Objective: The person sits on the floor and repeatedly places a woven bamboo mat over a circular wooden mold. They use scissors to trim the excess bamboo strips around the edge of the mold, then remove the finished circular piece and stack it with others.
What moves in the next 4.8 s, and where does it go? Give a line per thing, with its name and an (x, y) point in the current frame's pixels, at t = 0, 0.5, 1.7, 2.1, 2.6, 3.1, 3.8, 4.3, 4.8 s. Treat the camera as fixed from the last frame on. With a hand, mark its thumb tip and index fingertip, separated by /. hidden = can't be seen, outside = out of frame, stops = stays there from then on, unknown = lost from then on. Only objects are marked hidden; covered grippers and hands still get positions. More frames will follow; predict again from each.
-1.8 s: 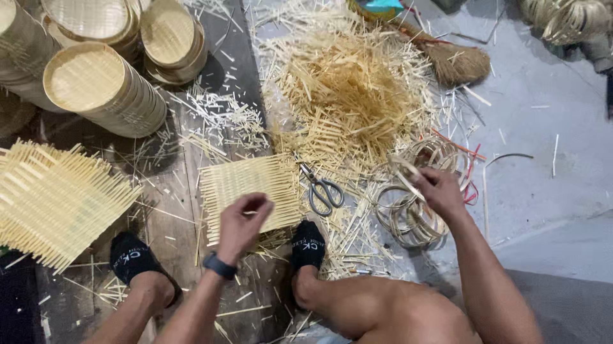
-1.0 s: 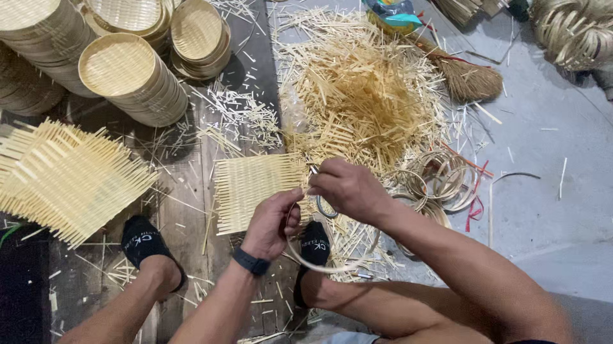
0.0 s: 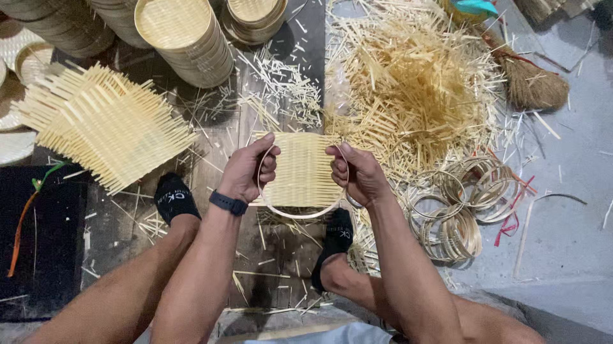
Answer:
thin bamboo ring: (303, 177) (299, 175) (287, 172) (289, 176) (292, 182) (305, 178) (299, 177) (295, 176) hidden
left hand: (266, 136)/(269, 149) (262, 139)/(258, 152) (258, 172)/(252, 167) (260, 176)/(255, 171) (263, 172)/(257, 173) (305, 148)/(304, 142) (299, 142)/(299, 144) (302, 148)/(297, 145) (297, 191)/(305, 180)
right hand: (348, 143)/(330, 153) (341, 146)/(340, 170) (315, 169)/(318, 164) (316, 173)/(319, 168) (319, 177)/(323, 173) (294, 200)/(293, 213) (306, 141)/(305, 140) (315, 140)/(315, 152) (398, 180)/(405, 183)

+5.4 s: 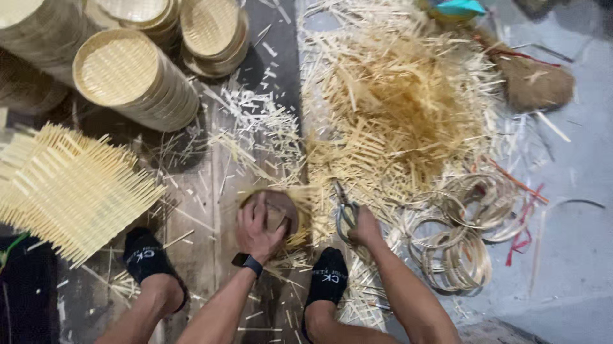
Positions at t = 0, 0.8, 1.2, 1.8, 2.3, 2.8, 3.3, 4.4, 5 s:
woven bamboo mat: (276, 216) (274, 224) (276, 228) (265, 230) (268, 227) (270, 229) (268, 225) (285, 214) (283, 219)
metal scissors: (346, 212) (319, 220) (322, 218) (324, 214) (329, 218) (326, 214) (324, 221) (328, 216) (324, 211)
round wooden mold: (269, 215) (272, 217) (278, 222) (271, 224) (275, 224) (278, 230) (275, 227) (280, 220) (278, 219)
left hand: (285, 223)/(262, 191) (293, 230)/(270, 199) (293, 240)/(283, 204) (292, 242)/(280, 205) (291, 237)/(268, 203) (285, 249)/(286, 206) (296, 238)/(285, 212) (292, 230)/(286, 195) (283, 236)/(299, 210)
right hand: (353, 230)/(360, 210) (329, 232)/(343, 217) (326, 225)/(346, 218) (334, 221)/(345, 214) (337, 222)/(349, 215) (334, 221)/(349, 210) (328, 226)/(346, 213) (333, 223)/(345, 210) (328, 219)/(344, 208)

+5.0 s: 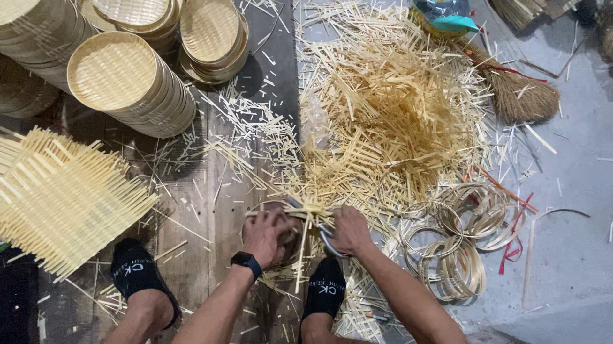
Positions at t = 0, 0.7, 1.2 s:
metal scissors: (319, 224) (362, 211) (362, 211)
left hand: (279, 250)/(295, 223) (280, 208)/(273, 204) (277, 209)/(272, 204)
right hand: (322, 232)/(338, 220) (325, 231)/(330, 220) (302, 233)/(308, 236)

